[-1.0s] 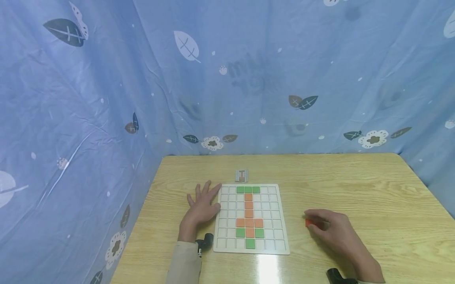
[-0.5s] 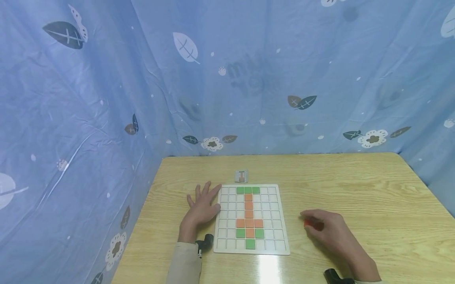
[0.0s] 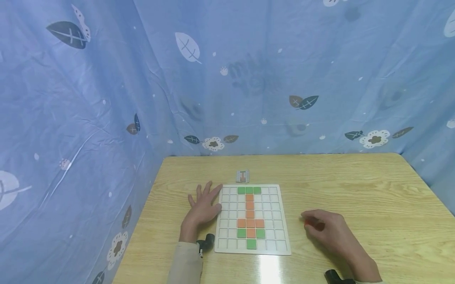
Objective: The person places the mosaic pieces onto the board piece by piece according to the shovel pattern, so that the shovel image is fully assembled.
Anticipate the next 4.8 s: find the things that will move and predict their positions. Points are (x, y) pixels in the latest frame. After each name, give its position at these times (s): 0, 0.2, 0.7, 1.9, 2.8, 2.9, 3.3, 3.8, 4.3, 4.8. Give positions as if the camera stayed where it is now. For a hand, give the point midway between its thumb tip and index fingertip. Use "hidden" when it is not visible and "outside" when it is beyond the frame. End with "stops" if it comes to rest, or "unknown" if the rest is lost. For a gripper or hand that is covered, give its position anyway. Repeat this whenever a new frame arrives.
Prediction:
red quarter-circle mosaic piece: (308, 223) (306, 224) (298, 227) (267, 241) (261, 243) stops
right hand: (306, 224) (305, 225) (297, 229) (266, 245) (258, 247) (259, 247) (259, 245) (271, 242) (305, 235) (327, 230)

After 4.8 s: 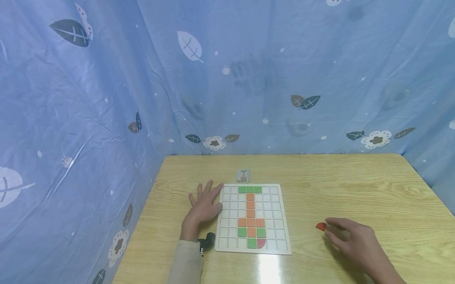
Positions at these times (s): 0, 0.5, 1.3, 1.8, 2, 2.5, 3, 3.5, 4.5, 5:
red quarter-circle mosaic piece: (321, 226) (316, 225) (313, 225) (293, 223) (283, 225) (262, 233) (245, 241) (242, 243) (241, 242) hidden
right hand: (328, 230) (316, 226) (316, 227) (297, 226) (287, 228) (264, 235) (246, 244) (242, 247) stops

